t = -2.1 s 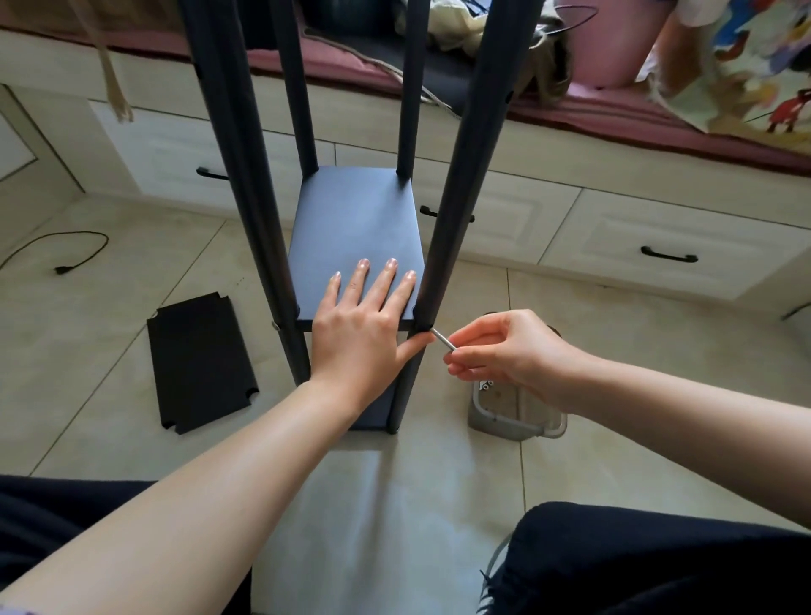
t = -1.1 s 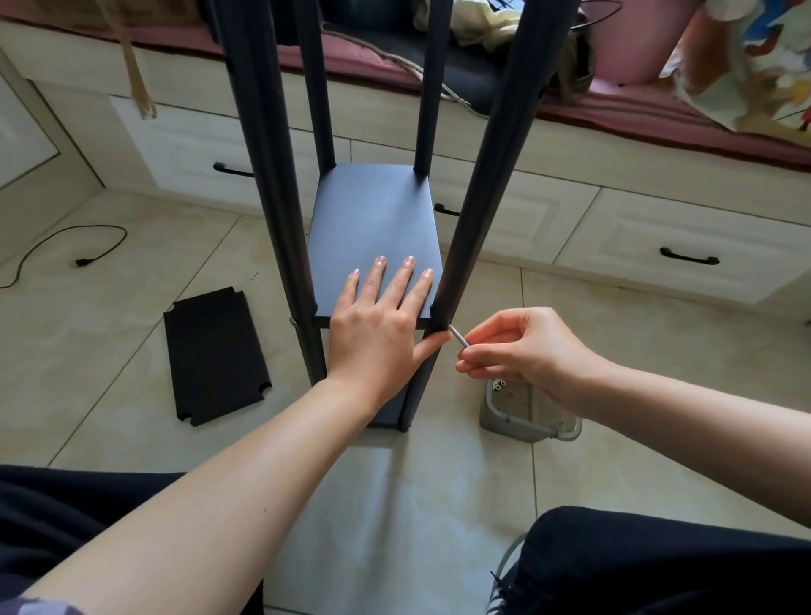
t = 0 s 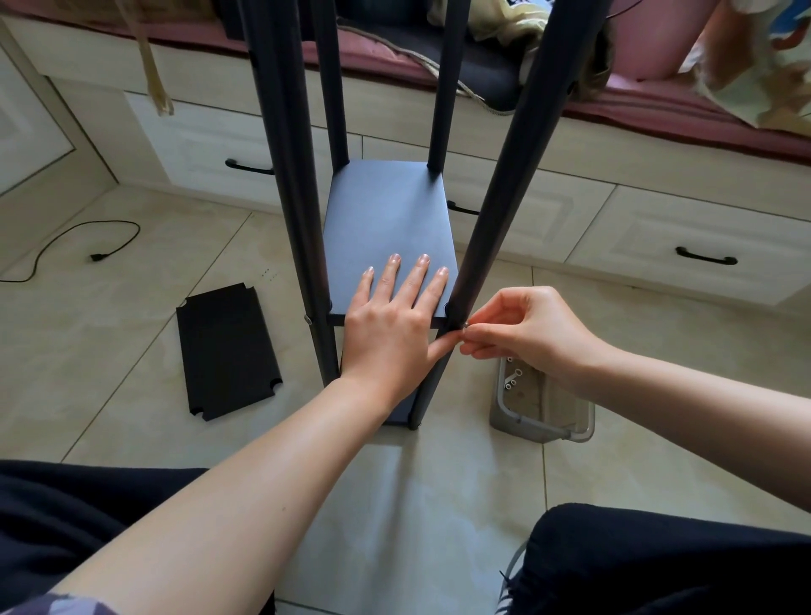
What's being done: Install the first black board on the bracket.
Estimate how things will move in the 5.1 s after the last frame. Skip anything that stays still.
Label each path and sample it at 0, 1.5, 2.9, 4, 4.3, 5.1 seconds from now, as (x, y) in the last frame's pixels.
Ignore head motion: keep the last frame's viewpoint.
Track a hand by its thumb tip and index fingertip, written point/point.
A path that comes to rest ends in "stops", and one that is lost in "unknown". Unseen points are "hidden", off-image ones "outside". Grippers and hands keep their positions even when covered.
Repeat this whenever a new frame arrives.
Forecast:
left hand: (461, 328)/(432, 269) (440, 309)/(443, 316) (447, 313)/(466, 320) (448, 311)/(465, 318) (444, 311)/(455, 315) (438, 311)/(447, 316)
right hand: (464, 333)/(471, 330) (467, 337)/(477, 336) (469, 336)/(477, 337) (470, 338)/(477, 341) (475, 329)/(475, 332) (463, 321)/(467, 314)

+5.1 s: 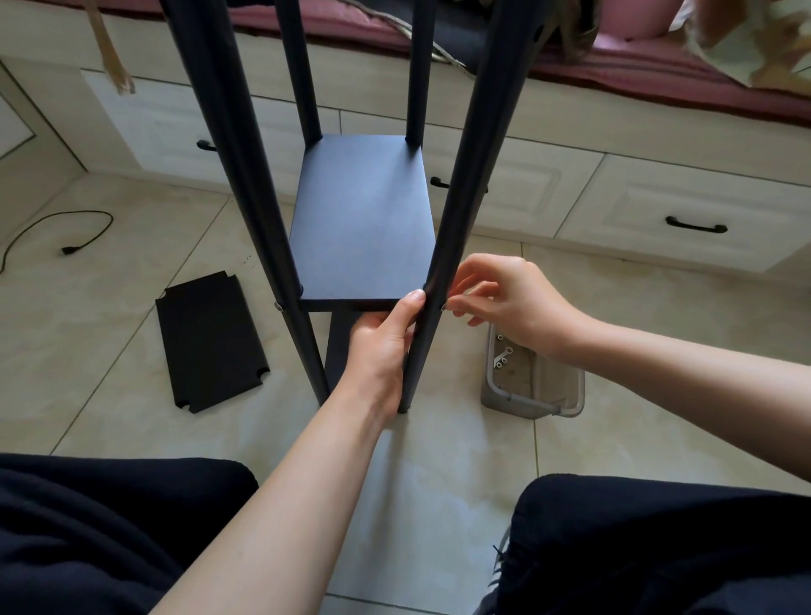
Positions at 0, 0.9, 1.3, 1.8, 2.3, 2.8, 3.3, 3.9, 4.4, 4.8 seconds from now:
black shelf rack with four poles: (364, 221) (359, 213) (349, 208) (357, 213) (375, 213) (382, 214) (374, 216) (349, 216) (268, 196) (196, 222)
silver bolt: (445, 306) (436, 306) (428, 305) (418, 304) (411, 305) (411, 306) (412, 304) (419, 304) (347, 257) (226, 273)
left hand: (419, 292)/(429, 296) (436, 304)/(426, 260) (425, 294)/(387, 230) (416, 298)/(382, 262) (414, 296)/(387, 261) (412, 297)/(391, 259) (413, 296)/(388, 263) (424, 301)/(399, 259) (354, 259)/(335, 257) (226, 274)/(203, 234)
right hand: (446, 301)/(449, 294) (439, 286)/(436, 285) (407, 265)/(405, 282) (502, 313)/(493, 320) (513, 366)/(511, 370) (508, 362)/(505, 359) (519, 351)/(521, 350) (409, 308)/(409, 322) (370, 280)/(367, 294) (303, 274)/(298, 286)

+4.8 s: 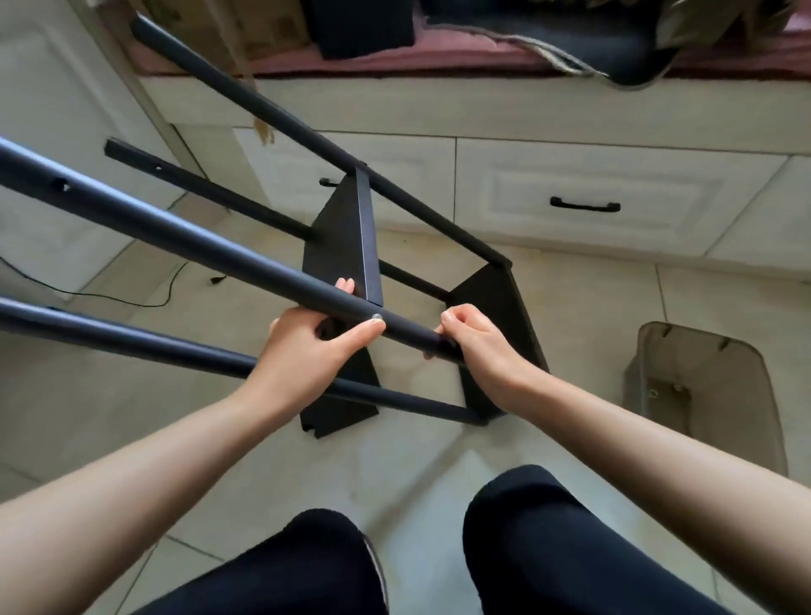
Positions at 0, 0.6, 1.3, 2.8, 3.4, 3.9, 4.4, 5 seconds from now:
black shelf rack with four poles: (348, 266) (344, 313) (342, 336) (338, 351) stops
silver bolt: (378, 317) (361, 372) (361, 401) (354, 425) stops
left hand: (383, 321)/(354, 278) (361, 379)/(339, 341) (364, 409)/(345, 375) (358, 423)/(353, 457) (352, 424)/(333, 396) (354, 417)/(341, 419) (355, 422)/(336, 357) (356, 420)/(352, 369)
right hand: (441, 314)/(435, 326) (424, 334)/(428, 349) (421, 357)/(424, 371) (370, 368)/(377, 376) (352, 386)/(362, 390) (357, 390)/(367, 392) (360, 383)/(367, 390) (374, 377)/(370, 377)

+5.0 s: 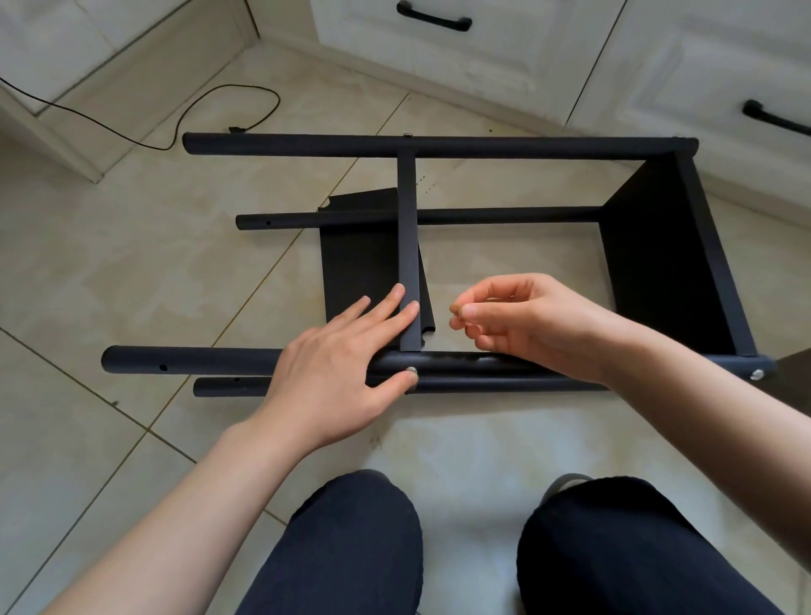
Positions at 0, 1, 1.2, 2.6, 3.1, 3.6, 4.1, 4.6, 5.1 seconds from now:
small metal nut: (455, 308) (430, 327) hidden hidden hidden hidden hidden hidden hidden
right hand: (464, 318)/(455, 316) (435, 326)/(431, 327) (416, 339)/(415, 343) (415, 348)/(409, 361) (411, 344)/(417, 359) (421, 351)/(420, 359) (416, 351)/(420, 360) stops

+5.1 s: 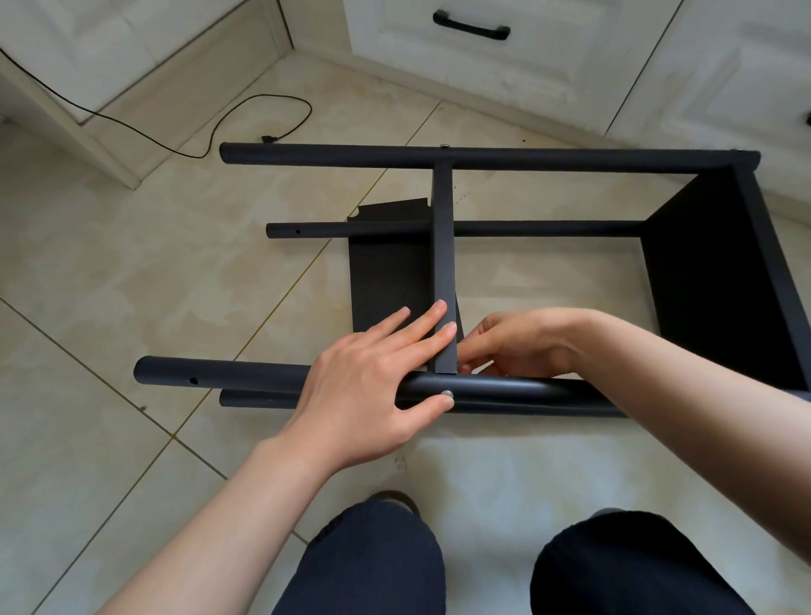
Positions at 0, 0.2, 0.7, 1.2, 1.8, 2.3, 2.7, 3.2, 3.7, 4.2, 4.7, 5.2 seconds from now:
left hand: (453, 397)/(461, 318) (452, 396)/(462, 318) (453, 397)/(461, 317) (453, 395)/(460, 317) (454, 396)/(459, 316) (454, 396)/(459, 317) (454, 396)/(459, 317) (453, 395)/(460, 317) (454, 393)/(456, 317) (410, 388)/(411, 340) (356, 383)/(348, 384) (352, 360)/(318, 350)
right hand: (447, 371)/(458, 377) (446, 372)/(460, 380) (450, 374)/(465, 381) (449, 372)/(445, 385) (447, 372)/(451, 380) (443, 372)/(462, 382) (446, 372)/(448, 384) (451, 370)/(447, 379) (451, 358)/(454, 376) (504, 394)/(486, 383) (506, 386)/(482, 373) (515, 375)/(492, 360)

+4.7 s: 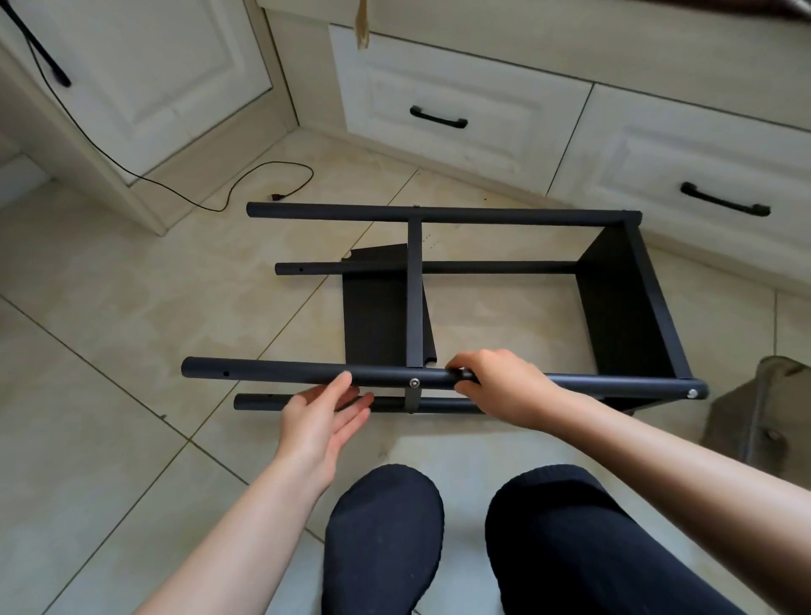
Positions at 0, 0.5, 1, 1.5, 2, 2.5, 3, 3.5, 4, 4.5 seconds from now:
black shelf rack with four poles: (414, 303) (420, 301) (423, 299) (483, 226) (680, 211) outside (730, 306) (739, 263) outside outside
silver bolt: (414, 383) (420, 375) (425, 361) (488, 291) (629, 347) (741, 525) (556, 464) (513, 360) hidden hidden
left hand: (348, 376)/(342, 381) (345, 359)/(320, 353) (340, 338)/(300, 324) (402, 180)/(342, 123) (665, 157)/(630, 14) (779, 282)/(784, 125) (690, 357)/(721, 251) (612, 212)/(634, 132) (635, 127)/(677, 22) (699, 139)/(716, 52)
right hand: (459, 378)/(443, 371) (465, 368)/(450, 360) (472, 365)/(458, 355) (524, 353)/(508, 308) (609, 387)/(601, 360) outside outside outside outside outside

